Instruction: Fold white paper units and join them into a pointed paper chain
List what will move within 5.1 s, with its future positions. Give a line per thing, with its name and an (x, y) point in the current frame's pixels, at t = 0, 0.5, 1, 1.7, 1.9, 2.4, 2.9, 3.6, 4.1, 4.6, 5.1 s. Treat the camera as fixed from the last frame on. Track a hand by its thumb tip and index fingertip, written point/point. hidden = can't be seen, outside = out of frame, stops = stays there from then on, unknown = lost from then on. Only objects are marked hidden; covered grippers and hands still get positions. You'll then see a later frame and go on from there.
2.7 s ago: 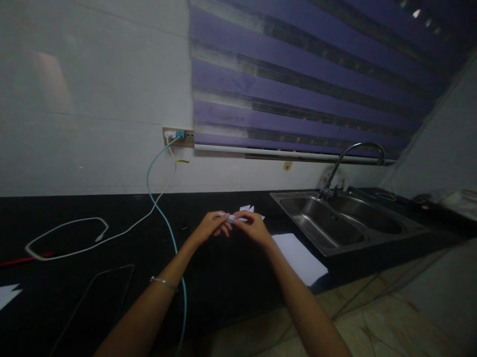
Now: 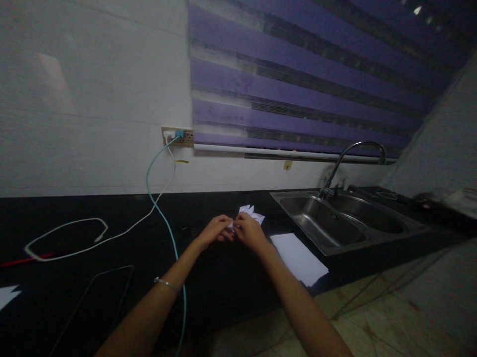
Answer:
small folded white paper unit: (231, 227) (234, 222) (249, 234) (245, 227) (246, 227) (252, 228) stops
white paper sheet: (300, 258) (300, 258) (300, 258) (300, 258) (300, 258) (300, 258) (291, 250) (293, 255) (287, 233) (231, 218) (229, 221)
left hand: (233, 220)/(233, 223) (230, 217)/(232, 225) (234, 225)/(233, 229) (232, 224)/(231, 229) (232, 224)/(231, 229) (233, 226)/(232, 230) (233, 227)/(232, 231) (234, 228)/(233, 232) (236, 225)/(239, 233) (228, 217)/(229, 220) (222, 215)/(222, 216)
right hand: (235, 227)/(234, 228) (240, 224)/(237, 225) (261, 231)/(263, 233) (257, 227)/(261, 229) (261, 227)/(263, 228) unknown

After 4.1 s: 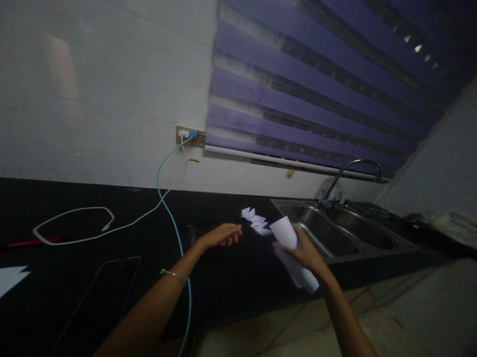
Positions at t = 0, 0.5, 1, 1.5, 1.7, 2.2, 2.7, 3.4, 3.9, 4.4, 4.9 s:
white paper sheet: (288, 239) (237, 220) (235, 221) (237, 223) (237, 224) (235, 236) (233, 222) (234, 224) stops
left hand: (240, 226)/(241, 235) (234, 218)/(233, 221) (227, 216)/(226, 217) (225, 219)/(224, 217) (220, 206)/(224, 214) (233, 231)/(236, 236) (235, 224)/(234, 219) (238, 227)/(236, 226) (237, 222)/(237, 224) (236, 222)/(235, 223) (234, 224)/(233, 226)
right hand: (283, 246)/(290, 227) (230, 226)/(232, 215) (243, 222)/(241, 217) (248, 219)/(246, 218) (247, 220)/(245, 218) (243, 225)/(239, 216) (245, 218)/(244, 224) (243, 219)/(244, 227) (243, 219)/(242, 228) (242, 220)/(240, 228) (245, 220)/(242, 224)

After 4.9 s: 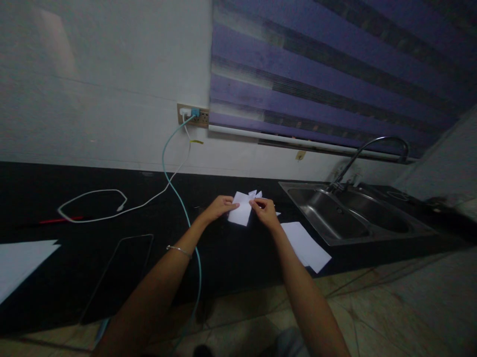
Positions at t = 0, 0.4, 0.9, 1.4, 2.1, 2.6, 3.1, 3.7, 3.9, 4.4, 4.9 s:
white paper sheet: (240, 209) (241, 210) (241, 212) (241, 214) (244, 207) (246, 206) (248, 201) (245, 204) stops
left hand: (240, 206)/(239, 208) (238, 205)/(235, 211) (238, 203)/(235, 209) (236, 198)/(235, 207) (242, 207)/(237, 218) (242, 209)/(234, 224) (242, 207)/(235, 219) (238, 204)/(239, 200) (237, 204)/(237, 202) (233, 204)/(235, 201) (243, 206)/(241, 211)
right hand: (251, 202)/(249, 206) (252, 202)/(250, 208) (250, 204)/(249, 210) (249, 205)/(249, 212) (254, 201)/(252, 204) (256, 199)/(254, 203) (258, 197)/(256, 202) (253, 202)/(251, 201) (253, 203)/(248, 199) (256, 205)/(248, 206) (255, 202)/(251, 194)

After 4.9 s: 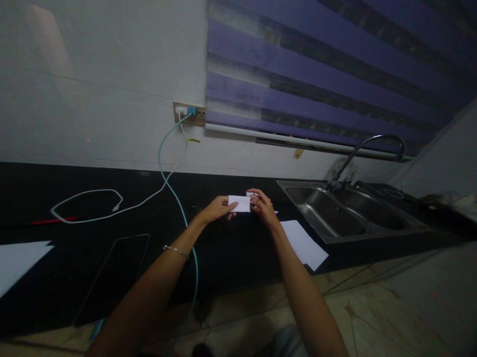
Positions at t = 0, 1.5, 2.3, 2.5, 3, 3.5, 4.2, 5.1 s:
white paper sheet: (239, 203) (238, 212) (239, 214) (241, 210) (244, 205) (239, 200) (234, 208) (234, 202)
right hand: (252, 201)/(249, 192) (243, 206)/(243, 210) (244, 207)/(244, 213) (246, 204)/(245, 208) (249, 200)/(248, 201) (244, 204)/(244, 204) stops

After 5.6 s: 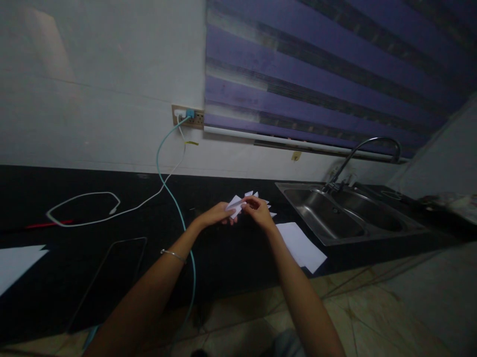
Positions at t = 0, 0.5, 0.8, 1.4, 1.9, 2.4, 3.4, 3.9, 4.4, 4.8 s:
white paper sheet: (236, 206) (236, 205) (234, 204) (238, 206) (239, 205) (239, 204) (245, 198) stops
left hand: (238, 210)/(238, 218) (240, 211)/(240, 215) (239, 208)/(239, 214) (237, 202)/(242, 201) (244, 209)/(247, 205) (240, 201)/(245, 198) (239, 204)/(237, 202) (239, 201)/(235, 200) stops
right hand: (244, 206)/(242, 202) (247, 208)/(244, 206) (245, 204)/(242, 201) (243, 204)/(243, 207) (242, 204)/(240, 202) (242, 204)/(238, 203) (246, 201)/(245, 202) (246, 198)/(247, 199) (247, 198)/(254, 193) (245, 200)/(247, 197)

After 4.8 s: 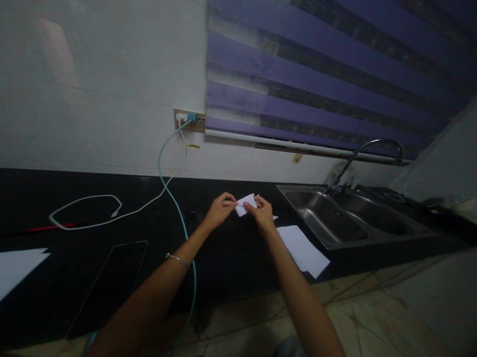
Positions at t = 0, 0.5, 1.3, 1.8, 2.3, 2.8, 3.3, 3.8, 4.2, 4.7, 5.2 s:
left hand: (238, 203)/(236, 203) (243, 207)/(241, 214) (238, 204)/(240, 214) (239, 205)/(237, 216) (237, 203)/(241, 202) (242, 213)/(245, 209) (237, 210)/(238, 208) (235, 209)/(237, 206) (232, 198)/(237, 195) (235, 199)/(236, 210) (234, 199)/(234, 211)
right hand: (246, 203)/(249, 200) (242, 207)/(245, 203) (244, 206)/(244, 212) (241, 209)/(243, 212) (245, 205)/(245, 213) (253, 196)/(246, 207) (246, 205)/(247, 198) (243, 209)/(241, 202) (246, 205)/(242, 200) (246, 206)/(240, 203) (244, 211)/(236, 207)

